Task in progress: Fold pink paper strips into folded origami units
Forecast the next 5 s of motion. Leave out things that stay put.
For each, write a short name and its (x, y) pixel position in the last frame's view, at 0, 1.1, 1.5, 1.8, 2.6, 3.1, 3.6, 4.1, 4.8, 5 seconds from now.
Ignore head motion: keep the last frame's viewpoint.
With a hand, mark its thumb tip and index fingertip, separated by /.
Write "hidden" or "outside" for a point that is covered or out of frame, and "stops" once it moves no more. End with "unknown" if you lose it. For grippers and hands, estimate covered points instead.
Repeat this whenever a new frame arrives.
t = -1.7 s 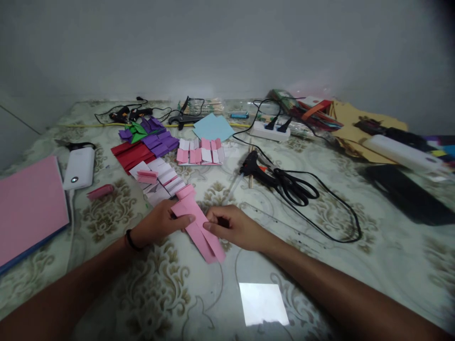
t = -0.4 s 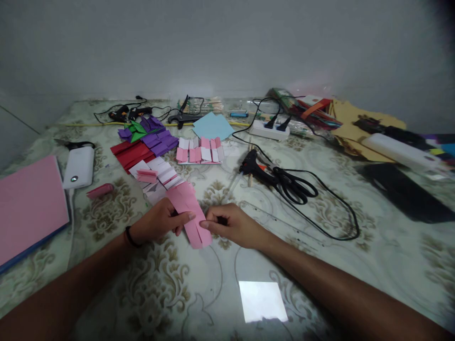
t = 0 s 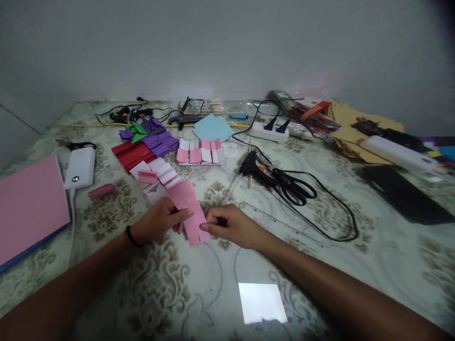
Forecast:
folded pink paper strip: (189, 213) (192, 238) (192, 246) (199, 244) (197, 226) (192, 208) (189, 208) (193, 229) (183, 210) (185, 223)
left hand: (194, 212)/(181, 230) (192, 241)/(189, 238) (196, 226)/(187, 232) (196, 223)/(186, 230) (198, 221)/(183, 232) (199, 222)/(191, 229) (194, 213)/(184, 226) (199, 224)/(198, 228) (187, 200)/(176, 214) (193, 214)/(184, 223)
right hand: (200, 228)/(213, 233) (196, 241)/(212, 239) (199, 240)/(212, 238) (201, 233)/(213, 236) (201, 225)/(218, 236) (199, 233)/(211, 235) (202, 235)/(216, 239) (201, 230)/(215, 238) (202, 238)/(214, 239) (202, 230)/(210, 237)

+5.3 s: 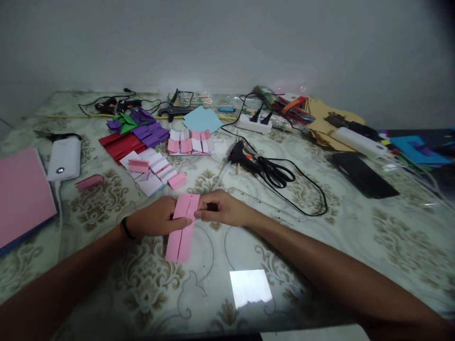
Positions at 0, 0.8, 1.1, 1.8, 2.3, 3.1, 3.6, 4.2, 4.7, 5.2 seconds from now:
folded pink paper strip: (182, 227) (176, 229) (177, 228) (177, 225) (180, 218) (182, 213) (182, 211) (184, 212) (184, 211) (187, 203)
left hand: (190, 218)/(178, 221) (187, 218)/(173, 221) (187, 218)/(177, 223) (190, 208)/(173, 216) (190, 203)/(177, 214) (190, 205)/(186, 209) (190, 205)/(186, 208) (192, 208)/(190, 205) stops
right hand: (194, 218)/(201, 218) (194, 211)/(203, 221) (195, 204)/(204, 220) (194, 208)/(203, 218) (192, 209)/(202, 218) (192, 212)/(201, 216) (192, 214)/(201, 216) (193, 212)/(204, 214) (193, 210)/(204, 213) (193, 206)/(201, 207)

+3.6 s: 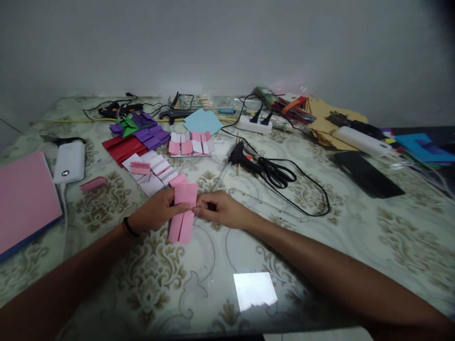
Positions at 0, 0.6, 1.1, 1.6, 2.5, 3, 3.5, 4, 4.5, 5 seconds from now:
folded pink paper strip: (183, 212) (185, 213) (185, 212) (188, 204) stops

